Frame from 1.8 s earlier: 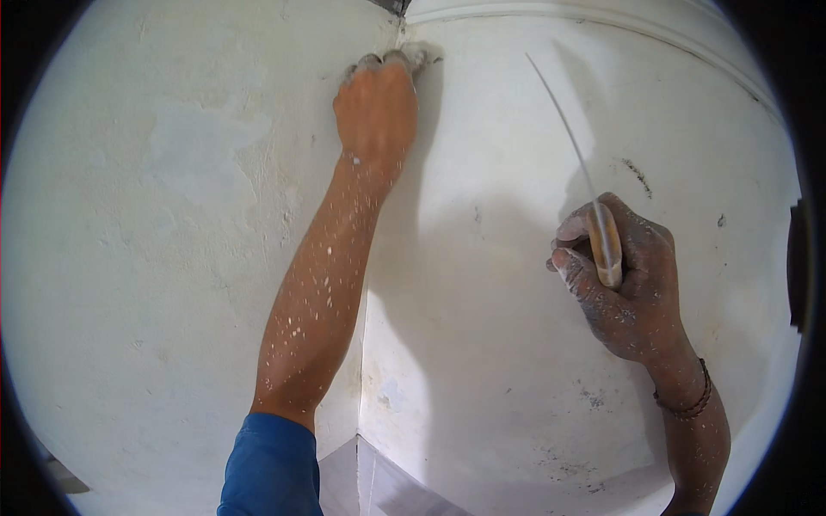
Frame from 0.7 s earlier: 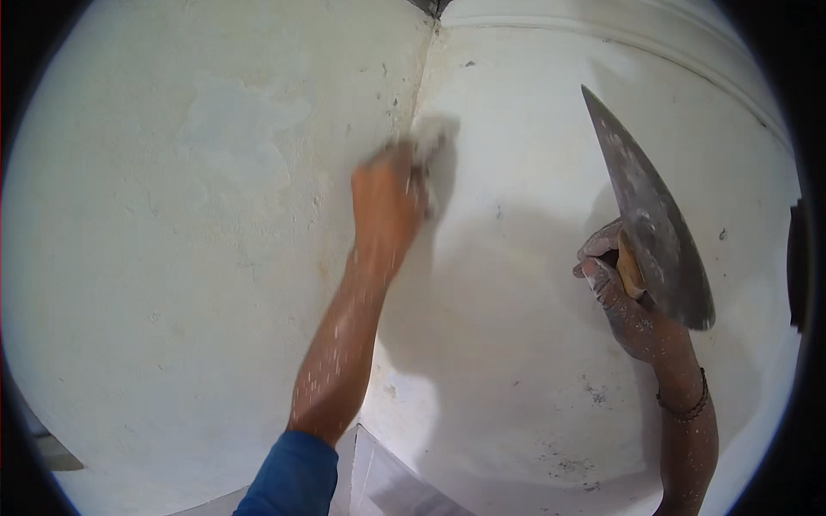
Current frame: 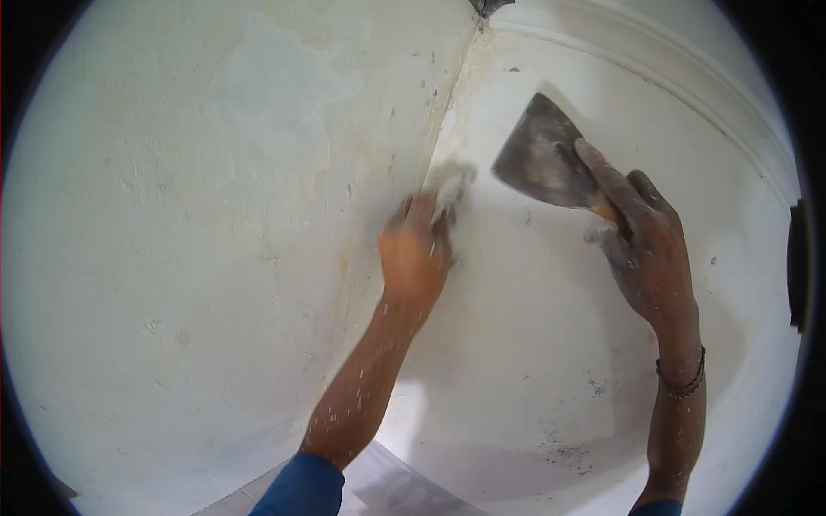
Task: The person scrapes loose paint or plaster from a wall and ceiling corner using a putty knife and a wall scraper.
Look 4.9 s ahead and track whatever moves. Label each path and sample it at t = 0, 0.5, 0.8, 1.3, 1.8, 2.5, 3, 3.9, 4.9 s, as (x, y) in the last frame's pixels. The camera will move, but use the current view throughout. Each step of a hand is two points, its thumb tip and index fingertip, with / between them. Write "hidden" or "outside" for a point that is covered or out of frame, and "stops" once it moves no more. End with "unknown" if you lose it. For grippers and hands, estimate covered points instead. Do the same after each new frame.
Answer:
metal putty knife with wooden handle: (561, 170) (509, 122) (509, 124) (507, 117) (501, 121) (512, 120) (499, 113) (506, 115) (510, 108)
dusty folded sandpaper: (443, 200) (438, 243) (435, 221) (438, 221) (446, 237) (449, 230) (449, 230) (447, 225) (441, 223)
left hand: (434, 218)/(433, 203) (440, 243)/(412, 222) (439, 214)/(402, 195) (453, 228)/(430, 200) (499, 262)/(440, 216) (502, 268)/(448, 213) (497, 272)/(451, 218) (481, 254)/(455, 208) (475, 254)/(451, 207)
right hand: (579, 228)/(585, 156) (535, 129)/(536, 131) (550, 146)/(562, 157) (544, 141)/(552, 152) (534, 153)/(542, 165) (551, 171)/(552, 177) (535, 158)/(534, 160) (542, 162)/(554, 178) (536, 157)/(539, 160)

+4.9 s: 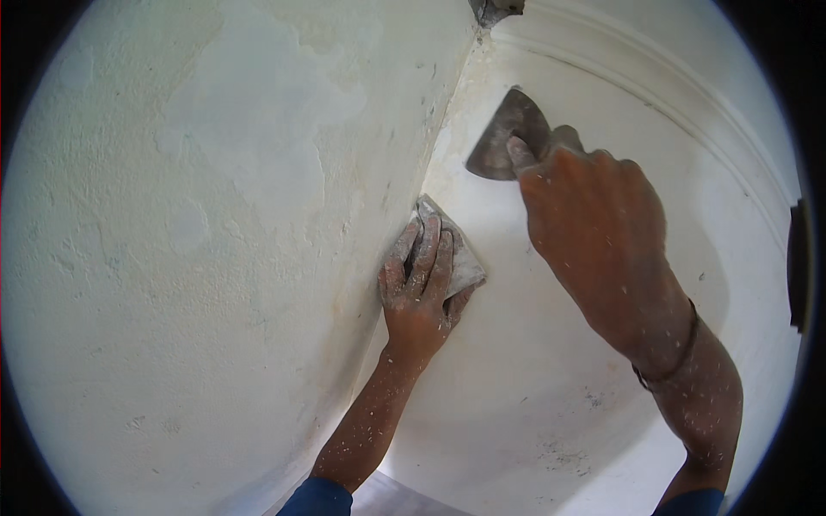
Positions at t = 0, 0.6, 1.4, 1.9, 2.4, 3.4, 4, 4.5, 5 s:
metal putty knife with wooden handle: (520, 141) (520, 137) (492, 147) (510, 139) (517, 144) (514, 134) (519, 135) (528, 132) (522, 156)
left hand: (471, 283)/(449, 238) (476, 286)/(455, 242) (472, 290)/(448, 245) (470, 279)/(450, 236) (466, 291)/(450, 248) (462, 292)/(452, 250) (462, 296)/(454, 254) (465, 287)/(458, 244) (448, 287)/(443, 248)
right hand: (546, 195)/(547, 196) (562, 197)/(560, 194) (509, 186)/(525, 199) (535, 191)/(536, 190) (547, 200)/(550, 204) (540, 184)/(546, 191) (543, 198)/(539, 188) (552, 192)/(558, 187) (539, 210)/(546, 204)

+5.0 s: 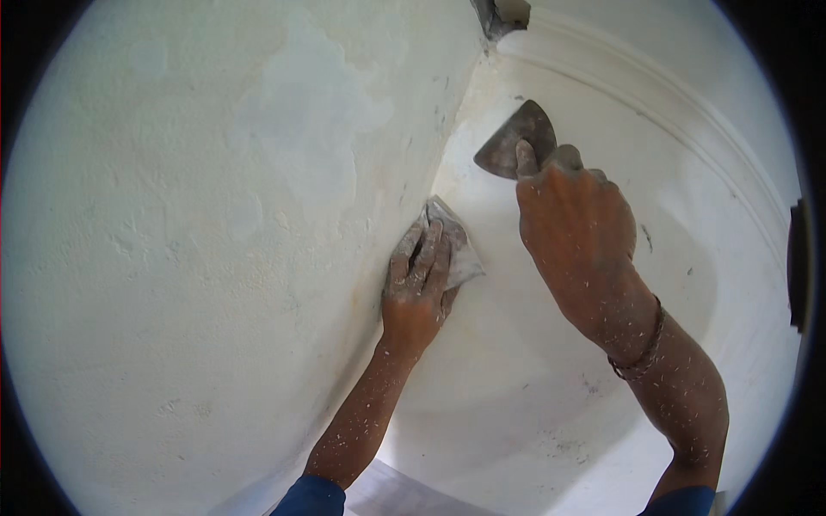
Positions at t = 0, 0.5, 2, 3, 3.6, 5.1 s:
metal putty knife with wooden handle: (524, 144) (527, 135) (503, 170) (498, 173) (500, 163) (471, 164)
dusty folded sandpaper: (438, 248) (441, 247) (445, 256) (435, 260) (439, 257) (421, 269)
left hand: (449, 278)/(445, 237) (451, 281)/(449, 240) (442, 294)/(449, 252) (469, 286)/(447, 241) (471, 286)/(450, 241) (455, 295)/(433, 248)
right hand: (541, 198)/(548, 193) (548, 181)/(555, 176) (533, 212)/(546, 205) (537, 234)/(545, 222) (545, 224)/(532, 196) (516, 234)/(521, 223)

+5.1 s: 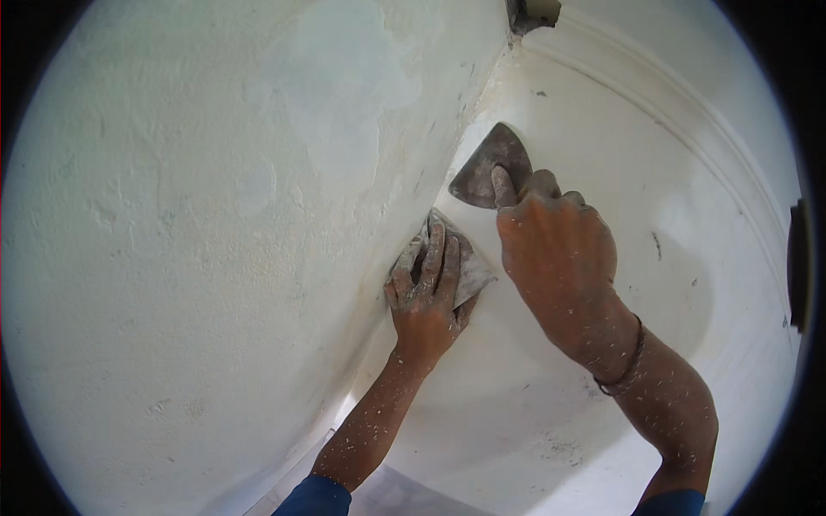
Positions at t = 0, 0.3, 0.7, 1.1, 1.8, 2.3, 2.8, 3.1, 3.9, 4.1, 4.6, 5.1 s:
metal putty knife with wooden handle: (498, 172) (501, 195) (495, 191) (507, 209) (511, 144) (471, 273) (599, 418) (585, 421) (507, 472) (495, 469) (495, 462) (541, 468)
dusty folded sandpaper: (441, 263) (436, 273) (437, 273) (440, 274) (436, 279) (432, 326) (502, 162) (499, 131) (460, 243) (449, 272) (422, 336) (617, 230)
left hand: (471, 289)/(455, 244) (463, 302)/(445, 258) (459, 302)/(446, 259) (469, 297)/(451, 256) (459, 306)/(446, 267) (456, 342)/(444, 305) (524, 191)/(504, 136) (503, 155)/(494, 114) (389, 494)/(388, 501) (389, 506)/(385, 514) (392, 374)/(375, 351) (620, 271)/(634, 208)
right hand: (533, 237)/(538, 228) (528, 253)/(534, 239) (535, 261)/(541, 251) (530, 254)/(544, 246) (534, 196)/(534, 169) (498, 335)/(485, 285) (583, 444)/(609, 411) (562, 452)/(583, 420) (498, 502)/(517, 464) (491, 498)/(505, 462) (496, 486)/(495, 461) (537, 496)/(541, 468)

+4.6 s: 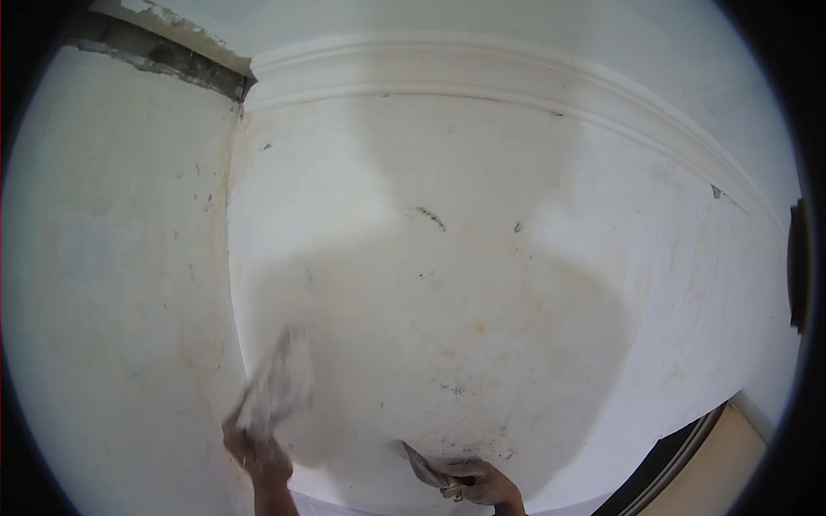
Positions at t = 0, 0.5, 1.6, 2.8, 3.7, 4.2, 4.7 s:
metal putty knife with wooden handle: (432, 472) (470, 466) (525, 236) (512, 233) (511, 228) (514, 229) (501, 211)
dusty folded sandpaper: (277, 383) (396, 219) (360, 181) (337, 240) (342, 249) (350, 249) (369, 250)
left hand: (264, 422)/(244, 406) (426, 254)/(402, 189) (369, 217)/(383, 180) (351, 270)/(358, 236) (358, 281)/(362, 244) (358, 278)/(365, 240) (381, 285)/(388, 242)
right hand: (444, 494)/(434, 471) (477, 494)/(473, 465) (544, 286)/(523, 234) (543, 285)/(515, 231) (552, 285)/(510, 225) (554, 285)/(515, 224) (542, 268)/(505, 212)

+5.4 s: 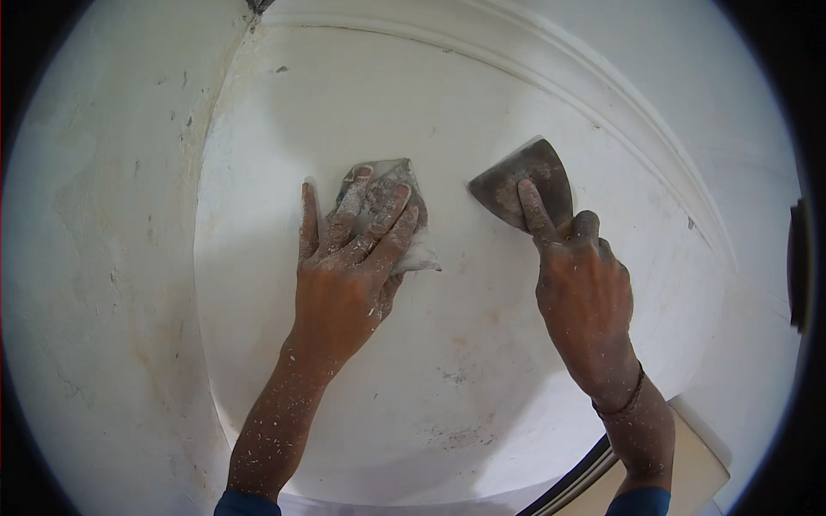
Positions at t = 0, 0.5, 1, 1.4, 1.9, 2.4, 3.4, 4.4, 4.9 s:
metal putty knife with wooden handle: (530, 193) (534, 199) (543, 214) (538, 215) (536, 216) (540, 210) (583, 222) (595, 271) (603, 283)
dusty folded sandpaper: (387, 215) (387, 216) (404, 213) (401, 217) (397, 222) (416, 220) (453, 216) (464, 95) (402, 93)
left hand: (392, 263)/(417, 214) (399, 261)/(417, 211) (411, 258)/(435, 209) unknown
right hand: (564, 259)/(540, 199) (573, 257)/(535, 195) (570, 278)/(548, 214) (565, 278)/(541, 215) (563, 272)/(539, 213) (564, 263)/(540, 199) (574, 263)/(588, 214) (581, 309)/(609, 263) (588, 320)/(616, 278)

